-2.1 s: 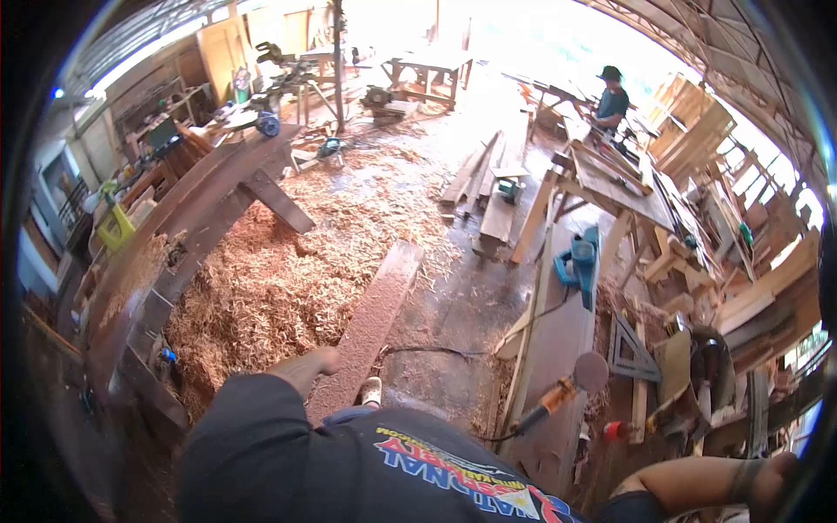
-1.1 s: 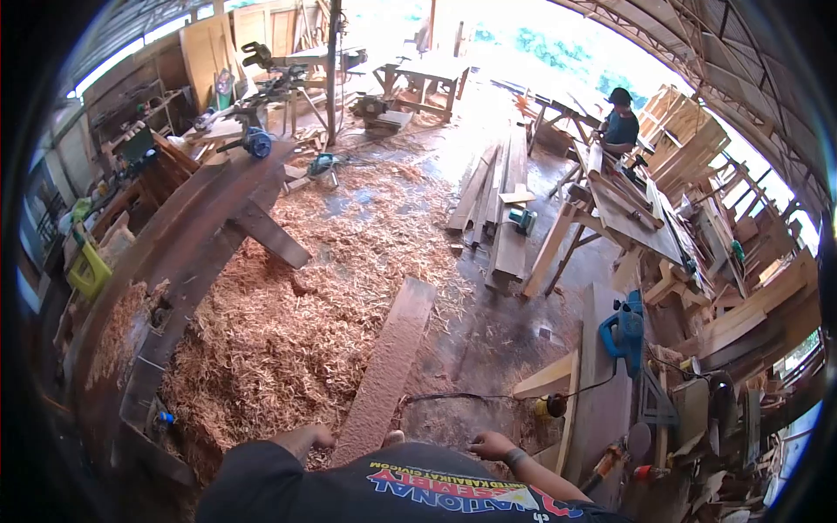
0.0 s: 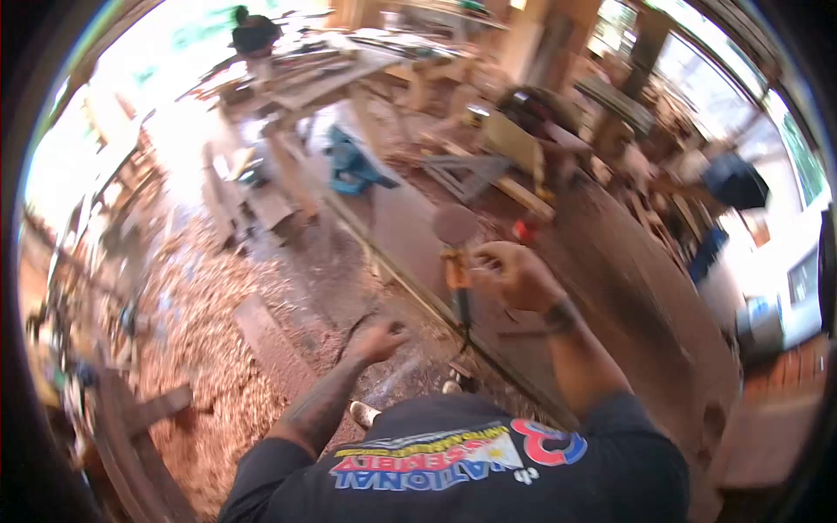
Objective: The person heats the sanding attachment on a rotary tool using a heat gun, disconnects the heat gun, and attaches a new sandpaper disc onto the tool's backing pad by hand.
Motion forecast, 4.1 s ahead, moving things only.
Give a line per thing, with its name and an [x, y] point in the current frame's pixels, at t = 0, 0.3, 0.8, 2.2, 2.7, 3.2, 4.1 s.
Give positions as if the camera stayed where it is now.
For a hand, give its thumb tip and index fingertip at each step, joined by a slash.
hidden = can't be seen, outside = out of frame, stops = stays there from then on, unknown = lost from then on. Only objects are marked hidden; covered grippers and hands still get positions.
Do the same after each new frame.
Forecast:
orange angle grinder with sanding disc: [456, 268] [456, 264] [454, 273] [457, 278] [456, 278] [458, 278] [454, 285]
left hand: [411, 336]/[401, 327] [473, 284]/[444, 267] [468, 300]/[443, 287] [461, 301]/[443, 287] [463, 303]/[441, 290] [462, 301]/[440, 289] [459, 309]/[439, 293]
right hand: [476, 275]/[478, 253] [442, 187]/[451, 132] [430, 223]/[425, 181] [416, 243]/[410, 200] [437, 229]/[436, 183] [444, 243]/[442, 204] [428, 259]/[418, 212]

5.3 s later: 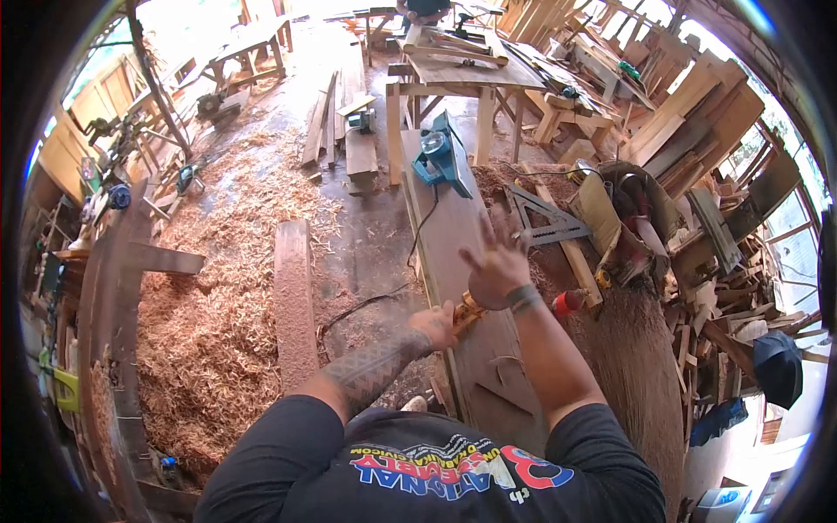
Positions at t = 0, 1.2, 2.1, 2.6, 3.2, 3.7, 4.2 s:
left hand: [454, 339]/[445, 315] [453, 341]/[444, 316] [484, 277]/[472, 285] [496, 288]/[485, 290] [493, 302]/[491, 308] [503, 302]/[502, 307] [501, 305]/[502, 307]
right hand: [461, 261]/[478, 223] [466, 208]/[492, 175] [489, 273]/[505, 275] [501, 291]/[511, 296] [521, 317]/[515, 322] [511, 318]/[511, 327] [514, 325]/[510, 325]

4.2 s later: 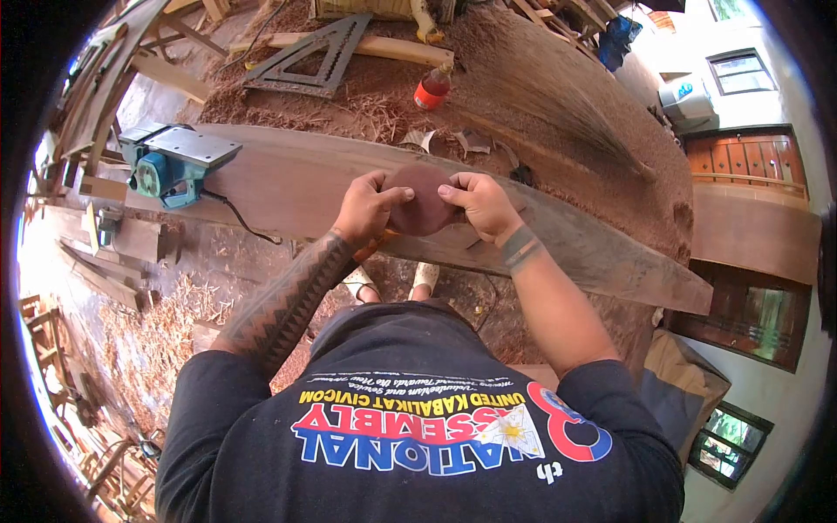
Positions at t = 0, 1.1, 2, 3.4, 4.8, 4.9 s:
orange angle grinder with sanding disc: [395, 225] [387, 233] [391, 251] [367, 253] [395, 202] [396, 201]
left hand: [409, 191]/[408, 187] [436, 264]/[439, 223] [425, 274]/[431, 252] [392, 204]/[389, 198] [410, 132]/[406, 135] [408, 131]/[405, 135]
right hand: [441, 187]/[436, 190] [464, 213]/[458, 200] [468, 211]/[459, 209] [417, 193]/[422, 193] [429, 152]/[429, 152] [428, 153]/[427, 150]

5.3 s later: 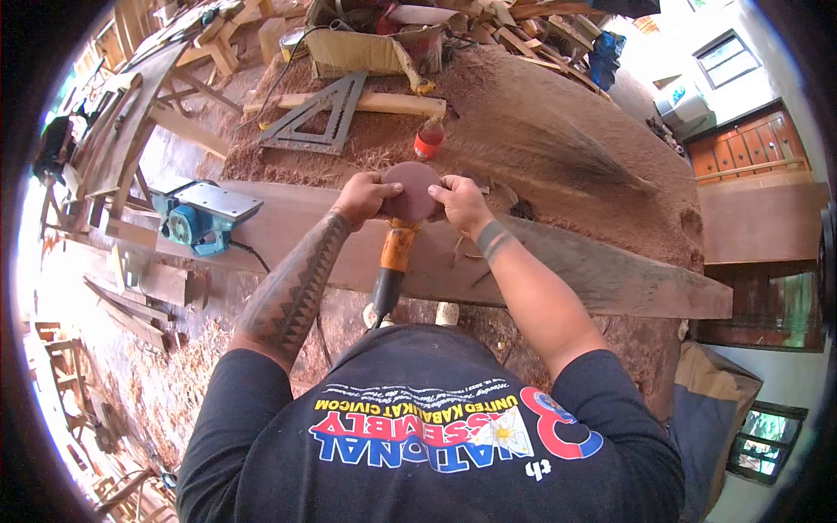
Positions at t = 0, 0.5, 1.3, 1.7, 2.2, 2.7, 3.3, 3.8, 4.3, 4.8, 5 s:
orange angle grinder with sanding disc: [399, 245] [399, 245] [400, 245] [398, 246] [398, 248] [410, 251] [445, 272] hidden hidden hidden hidden
left hand: [400, 185]/[402, 189] [401, 167]/[401, 166] [407, 167]/[406, 175] [402, 171]/[400, 184] [394, 177]/[400, 185] [390, 199]/[394, 205] [484, 323]/[471, 326] [566, 361]/[556, 360] [579, 363]/[571, 354] [568, 289]/[569, 268] [526, 255]/[533, 220]
right hand: [428, 188]/[422, 192] [430, 174]/[433, 176] [422, 164]/[423, 171] [434, 175]/[434, 184] [434, 192]/[432, 198] [424, 216]/[430, 232] [519, 378]/[523, 376] [556, 447]/[553, 449] [520, 462]/[516, 466] [586, 412]/[585, 416] [562, 401]/[562, 402]

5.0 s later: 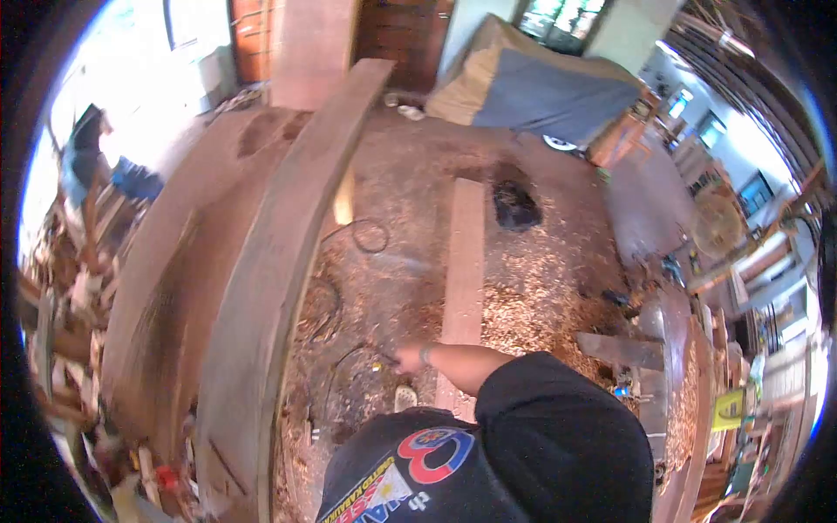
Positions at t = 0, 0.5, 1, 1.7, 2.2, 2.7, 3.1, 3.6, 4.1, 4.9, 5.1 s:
orange angle grinder with sanding disc: hidden outside outside [186, 484] [162, 462] [163, 463] [166, 466] [167, 470] [173, 481] outside outside
left hand: [202, 475]/[176, 469] outside/[185, 521] outside [237, 505]/[215, 499] [214, 484]/[194, 479] [219, 478]/[204, 477] [220, 479]/[208, 480] [218, 480]/[210, 482] [209, 486]/[219, 488] outside outside
right hand: [396, 372]/[403, 363] [364, 442]/[369, 425] outside/[241, 522] [181, 467]/[186, 472] [156, 436]/[163, 445] [157, 443]/[161, 453] [160, 450]/[164, 459] [160, 453]/[164, 462] [169, 467]/[173, 477] [193, 458]/[176, 445] [195, 462]/[178, 448]

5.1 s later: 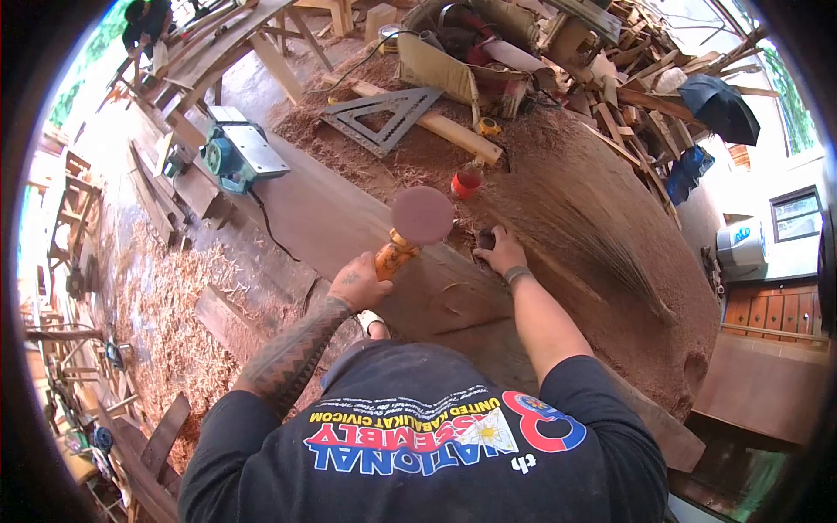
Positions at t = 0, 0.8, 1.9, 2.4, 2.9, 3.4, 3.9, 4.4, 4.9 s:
small brown sandpaper scrap: [485, 241] [468, 201] [455, 201] stops
right hand: [477, 252]/[496, 230] [476, 212]/[474, 221] [460, 215]/[456, 211] [459, 215]/[456, 212] [459, 217]/[458, 220] [458, 218]/[459, 223] [456, 222]/[459, 225] [457, 220]/[455, 210] [456, 221]/[452, 205]

